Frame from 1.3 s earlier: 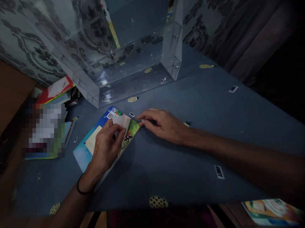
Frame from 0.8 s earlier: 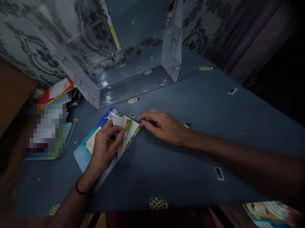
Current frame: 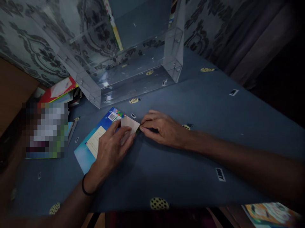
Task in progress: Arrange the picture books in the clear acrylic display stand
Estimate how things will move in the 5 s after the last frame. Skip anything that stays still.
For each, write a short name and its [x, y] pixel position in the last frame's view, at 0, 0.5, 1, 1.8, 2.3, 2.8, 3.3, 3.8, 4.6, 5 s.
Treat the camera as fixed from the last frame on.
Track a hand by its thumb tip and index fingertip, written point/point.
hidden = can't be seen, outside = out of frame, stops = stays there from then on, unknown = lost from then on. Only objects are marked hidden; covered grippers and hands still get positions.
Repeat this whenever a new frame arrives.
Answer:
blue picture book with red carp cover: [107, 145] [106, 145] [106, 145] [106, 146] [106, 146] [120, 171] [128, 174] [126, 173] stops
left hand: [132, 133]/[131, 129] [133, 136]/[136, 130] [130, 137]/[139, 130] [118, 135]/[120, 121] [92, 142]/[93, 130] [100, 168]/[99, 170] [134, 148]/[135, 131] [132, 146]/[137, 132] [110, 145]/[113, 130] [110, 145]/[112, 131]
right hand: [141, 128]/[142, 135] [142, 123]/[137, 129] [145, 118]/[137, 119] [138, 133]/[134, 134] [137, 136]/[132, 135] [132, 133]/[137, 132] [137, 137]/[133, 131] [123, 145]/[118, 128] [131, 149]/[125, 130] [133, 150]/[128, 131]

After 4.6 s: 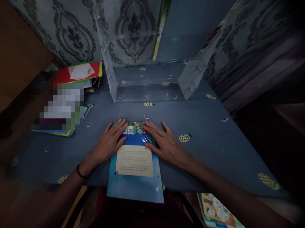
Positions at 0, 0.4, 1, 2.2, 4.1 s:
blue picture book with red carp cover: [135, 160] [134, 160] [134, 160] [129, 101] [138, 101]
left hand: [124, 136]/[128, 124] [124, 136]/[127, 124] [123, 191]/[138, 177] [120, 114]/[120, 108] [129, 117]/[125, 119]
right hand: [144, 143]/[140, 126] [144, 144]/[142, 128] [145, 145]/[141, 129] [150, 119]/[144, 119] [158, 118]/[152, 116]

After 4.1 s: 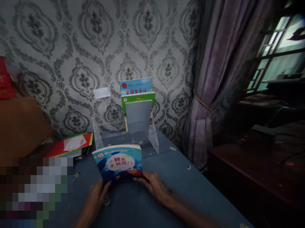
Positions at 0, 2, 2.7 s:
blue picture book with red carp cover: [119, 164] [136, 102] [134, 101]
left hand: [111, 181]/[109, 185] [128, 118]/[123, 122] [129, 118]/[125, 122]
right hand: [136, 178]/[132, 177] [147, 116]/[146, 113] [150, 118]/[148, 114]

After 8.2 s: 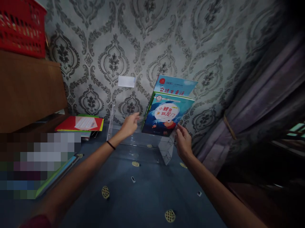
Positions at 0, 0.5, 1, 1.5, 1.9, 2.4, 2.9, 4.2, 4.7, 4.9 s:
white instruction booklet: [47, 149] [47, 149] [47, 149] [49, 152] [45, 153] [40, 163] outside [115, 210] [107, 206] [108, 207]
left hand: [135, 121]/[140, 114] [140, 123]/[145, 117] [142, 129]/[146, 116] [74, 156]/[69, 145] [59, 168]/[53, 154] [38, 181]/[47, 170] [112, 209]/[114, 186] [106, 190]/[110, 181] [101, 190]/[108, 181] [105, 193]/[111, 182]
right hand: [176, 129]/[175, 123] [176, 128]/[175, 122] [192, 111]/[197, 102] [127, 186]/[121, 184] [114, 192]/[107, 193] [116, 192]/[108, 194] [121, 184]/[112, 181] [126, 184]/[121, 182] [112, 208]/[113, 184] [120, 200]/[121, 181]

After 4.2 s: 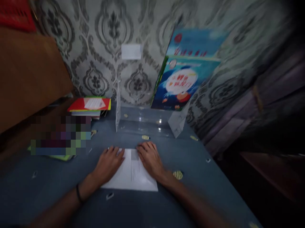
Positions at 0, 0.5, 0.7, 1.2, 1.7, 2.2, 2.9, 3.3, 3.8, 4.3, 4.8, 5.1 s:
white instruction booklet: [130, 170] [121, 166] [120, 166] [113, 167] [113, 167] [123, 167] [130, 162] [132, 162] [135, 163] [134, 163] [131, 165] [132, 167]
left hand: [120, 158]/[124, 152] [116, 158]/[121, 152] [120, 160]/[124, 153] [117, 162]/[119, 153] [105, 161]/[113, 154] [101, 159]/[111, 150] [106, 158]/[112, 152] [107, 157]/[112, 151] [134, 181]/[146, 174] [105, 192]/[126, 187] [110, 192]/[121, 188] [109, 187]/[127, 177]
right hand: [138, 153]/[133, 153] [127, 170]/[127, 154] [134, 165]/[133, 152] [134, 165]/[133, 150] [132, 165]/[129, 150] [100, 196]/[95, 179] [116, 202]/[113, 172] [140, 160]/[138, 146] [142, 157]/[139, 148] [141, 158]/[138, 148] [142, 204]/[139, 175] [151, 196]/[145, 174]

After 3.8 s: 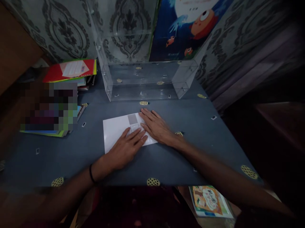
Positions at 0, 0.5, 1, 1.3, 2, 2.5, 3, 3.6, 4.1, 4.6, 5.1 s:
white instruction booklet: [129, 132] [127, 131] [127, 132] [127, 132] [127, 124] [129, 132] stops
left hand: [134, 144]/[146, 137] [107, 157]/[126, 151] [112, 156]/[122, 151] [110, 152]/[127, 142] [113, 129]/[114, 125] [112, 141]/[119, 135] [112, 119]/[118, 115] [113, 119]/[117, 114] [122, 122]/[126, 115] [147, 168]/[160, 163] [116, 119]/[121, 115]
right hand: [141, 123]/[138, 114] [141, 124]/[137, 115] [143, 161]/[138, 140] [151, 154]/[145, 138] [168, 140]/[166, 125] [124, 165]/[116, 158] [115, 174]/[107, 161] [118, 127]/[117, 116] [140, 116]/[133, 108] [138, 118]/[134, 109] [123, 134]/[116, 130]

